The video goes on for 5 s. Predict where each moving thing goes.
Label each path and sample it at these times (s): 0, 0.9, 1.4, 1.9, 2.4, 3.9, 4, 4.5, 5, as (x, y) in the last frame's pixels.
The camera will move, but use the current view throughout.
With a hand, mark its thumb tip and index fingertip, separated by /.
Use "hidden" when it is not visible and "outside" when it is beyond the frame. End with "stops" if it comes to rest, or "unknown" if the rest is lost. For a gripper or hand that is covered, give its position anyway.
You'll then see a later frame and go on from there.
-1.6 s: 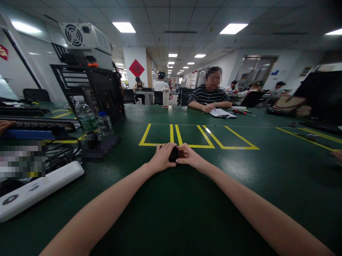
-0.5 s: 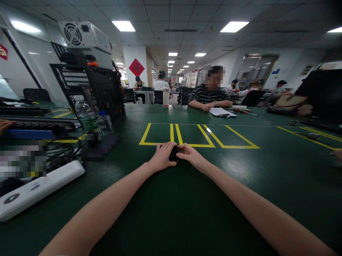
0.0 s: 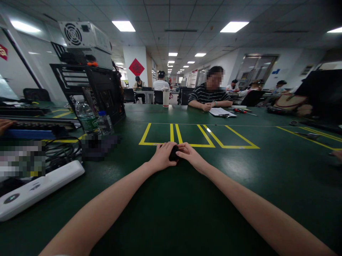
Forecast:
left hand: (177, 161)/(179, 147) (176, 161)/(179, 147) (177, 161)/(179, 146) (177, 161)/(178, 147) (176, 161)/(178, 147) (177, 161)/(178, 147) (177, 161)/(178, 147) (178, 157)/(175, 145) (181, 153)/(175, 144)

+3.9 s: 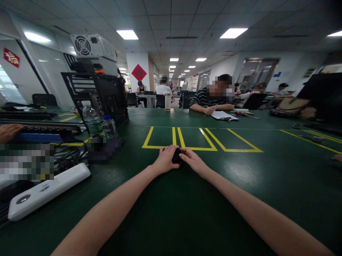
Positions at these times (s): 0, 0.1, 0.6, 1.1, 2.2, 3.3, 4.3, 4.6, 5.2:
black computer mouse: (177, 156) (177, 157) (177, 153) (176, 150) (46, 224) (178, 162) stops
left hand: (180, 164)/(181, 150) (180, 164)/(181, 150) (181, 160)/(178, 148) (184, 156)/(177, 147) (48, 231)/(68, 201) (182, 171)/(183, 153) (182, 172)/(183, 153) (181, 170)/(183, 154) (180, 169)/(182, 154)
right hand: (181, 155)/(179, 150) (181, 156)/(178, 151) (185, 155)/(184, 151) (183, 161)/(183, 153) outside/(61, 235) (180, 162)/(180, 155) (180, 164)/(179, 158) stops

